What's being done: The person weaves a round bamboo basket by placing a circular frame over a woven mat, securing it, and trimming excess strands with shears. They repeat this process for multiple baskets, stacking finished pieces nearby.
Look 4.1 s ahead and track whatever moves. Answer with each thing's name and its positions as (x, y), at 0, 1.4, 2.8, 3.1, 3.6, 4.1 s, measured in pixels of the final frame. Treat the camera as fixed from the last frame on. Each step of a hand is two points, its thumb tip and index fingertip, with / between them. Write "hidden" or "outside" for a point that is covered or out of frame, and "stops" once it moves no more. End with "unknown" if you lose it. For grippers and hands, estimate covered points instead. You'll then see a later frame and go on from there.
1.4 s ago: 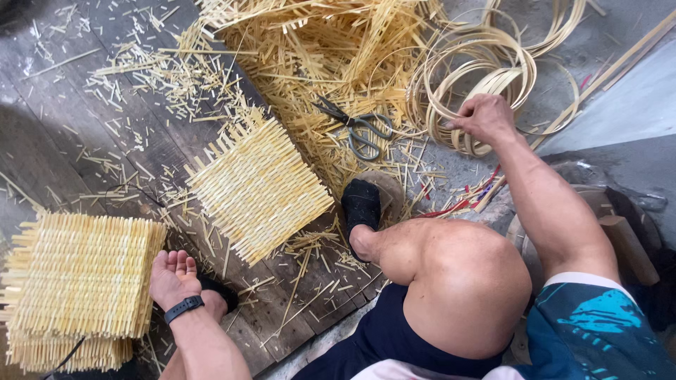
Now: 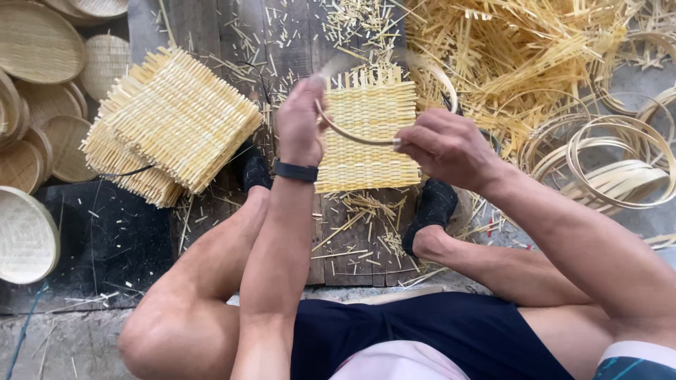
bamboo hoop: (387, 97) (439, 203) (375, 126) (360, 125) (358, 159) (358, 160)
left hand: (301, 73)/(322, 77) (386, 90)/(405, 140) (304, 118)/(311, 141) (302, 129)/(311, 134) (316, 166)/(313, 164) (320, 173)/(313, 167)
right hand: (395, 152)/(396, 138) (386, 140)/(396, 133) (444, 91)/(439, 122) (410, 118)/(413, 119) (396, 153)/(399, 145) (396, 146)/(398, 146)

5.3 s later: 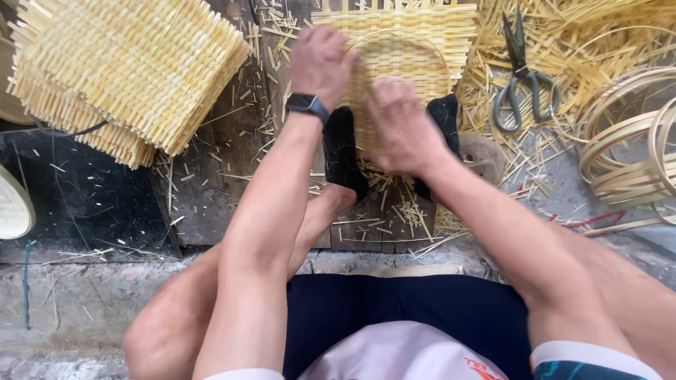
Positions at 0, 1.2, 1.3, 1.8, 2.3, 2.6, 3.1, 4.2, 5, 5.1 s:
bamboo hoop: (395, 87) (387, 98) (389, 100) (385, 105) (389, 109) (389, 116) (391, 114) (438, 85) (405, 121) (404, 123)
woven bamboo mat: (395, 84) (402, 74) (404, 79) (401, 86) (405, 93) (399, 103) (393, 112) (459, 129) (460, 144) (450, 139)
left hand: (357, 48)/(345, 38) (374, 32)/(366, 50) (377, 31)/(366, 53) (375, 36)/(366, 55) (373, 46)/(358, 49) (337, 101)/(322, 95) (336, 101)/(336, 103) (407, 68)/(397, 37) (332, 148)/(340, 140) (331, 134)/(335, 125)
right hand: (370, 154)/(374, 97) (410, 31)/(403, 41) (415, 35)/(409, 58) (414, 37)/(419, 58) (391, 27)/(385, 34) (342, 84)/(354, 71) (337, 77)/(351, 57) outside (406, 162)/(407, 84) (401, 172)/(371, 105)

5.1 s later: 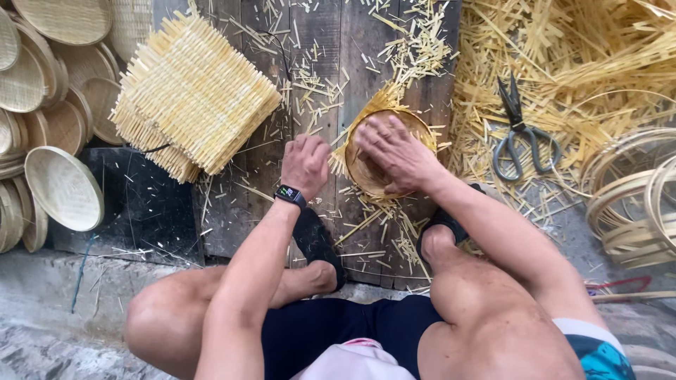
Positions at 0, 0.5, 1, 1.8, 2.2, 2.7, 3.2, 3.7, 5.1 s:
bamboo hoop: (390, 153) (413, 142) (407, 142) (400, 134) (402, 134) (401, 135) (402, 135) (407, 143) (406, 142)
woven bamboo mat: (388, 151) (412, 140) (407, 140) (400, 132) (402, 133) (401, 134) (402, 135) (406, 143) (405, 142)
round wooden mold with handle: (388, 154) (412, 142) (408, 144) (402, 134) (403, 135) (402, 135) (404, 135) (408, 142) (408, 143)
large metal shears: (520, 130) (520, 130) (520, 133) (508, 137) (481, 150) (466, 141) (471, 137) (468, 130) (462, 133)
left hand: (326, 158)/(329, 151) (313, 119)/(309, 110) (423, 173)/(397, 118) (400, 159)/(390, 109) (397, 155)/(397, 107) (422, 153)/(405, 121) (416, 162)/(417, 128) (413, 162)/(391, 111) (400, 171)/(403, 110)
right hand: (389, 197)/(359, 136) (395, 171)/(383, 124) (498, 164)/(531, 148) (468, 149)/(470, 152) (461, 162)/(478, 172) (479, 152)/(495, 153) (480, 146)/(501, 141) (472, 148)/(497, 136) (485, 144)/(494, 140)

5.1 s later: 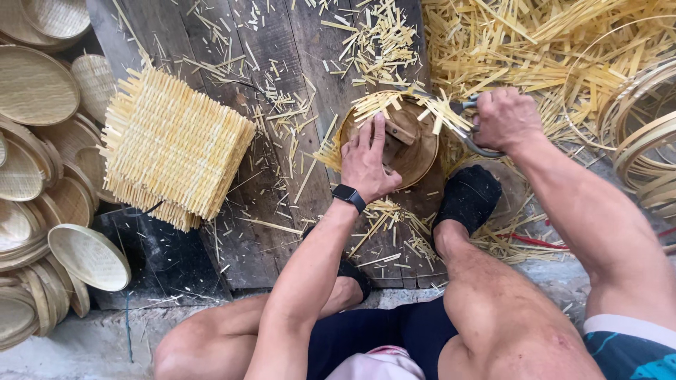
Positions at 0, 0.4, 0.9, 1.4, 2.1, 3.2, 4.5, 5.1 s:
large metal shears: (454, 110) (456, 112) (483, 130) (567, 119) (469, 158) (435, 112) (440, 111) (448, 118)
left hand: (392, 172)/(376, 111) (395, 178)/(390, 116) (405, 163)/(375, 118) (405, 173)/(390, 119) (415, 157)/(371, 117) (406, 186)/(412, 138) (406, 177)/(390, 126) (395, 191)/(407, 138)
right hand: (483, 116)/(493, 108) (484, 103)/(494, 104) (475, 146)/(486, 141) (519, 124)/(516, 129) (471, 178)/(497, 164) (459, 121)/(477, 104) (459, 126)/(481, 109) (473, 127)/(482, 111)

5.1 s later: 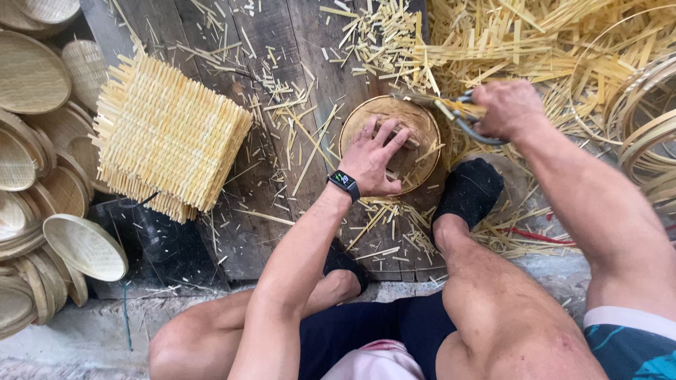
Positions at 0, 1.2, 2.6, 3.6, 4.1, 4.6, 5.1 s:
bamboo hoop: (390, 145) (398, 151) (404, 123) (414, 105) (379, 141) hidden hidden
woven bamboo mat: (390, 145) (398, 151) (404, 123) (412, 103) (379, 141) hidden hidden
round wooden mold with handle: (393, 146) (396, 156) (402, 124) (422, 110) (492, 130) (427, 139) (395, 125)
large metal shears: (452, 107) (525, 76) stops
left hand: (397, 183)/(409, 128) (372, 101)/(368, 100) (377, 161)/(381, 166) (372, 97)/(376, 88) (336, 151)/(336, 161) (393, 137)/(401, 141) (238, 152)/(213, 138)
right hand: (478, 116)/(488, 99) (437, 143)/(452, 135) (439, 147)/(437, 152) (417, 140)/(448, 99) (511, 146)/(517, 111) (466, 135)/(434, 122) (436, 132)/(430, 134)

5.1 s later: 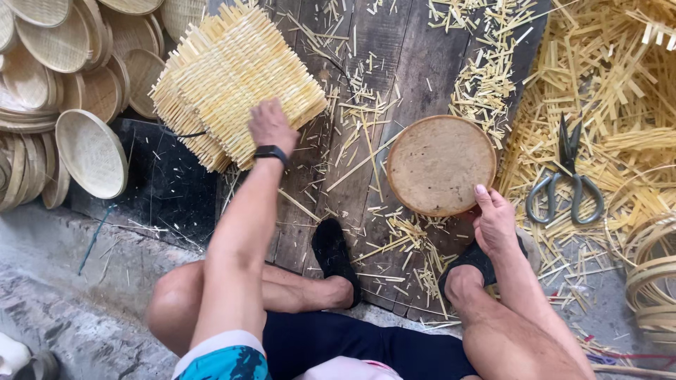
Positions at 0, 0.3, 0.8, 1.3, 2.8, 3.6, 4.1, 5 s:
woven bamboo mat: (247, 82) (246, 81) (246, 79) (293, 39) (460, 149) stops
bamboo hoop: hidden hidden hidden hidden hidden (515, 168) (478, 207) (469, 159)
left hand: (288, 124)/(273, 101) (281, 126)/(261, 98) (224, 126)/(219, 123) (234, 57)/(234, 61) (379, 138)/(365, 126) (410, 108)/(419, 140) (433, 146)/(430, 172) (386, 114)/(391, 137)
right hand: (481, 187)/(472, 186) (482, 188)/(470, 187) (486, 193)/(476, 199) (506, 187)/(491, 188) (620, 219)/(637, 216) (644, 186)/(616, 165) (484, 183)/(529, 132) (556, 148)/(550, 153)

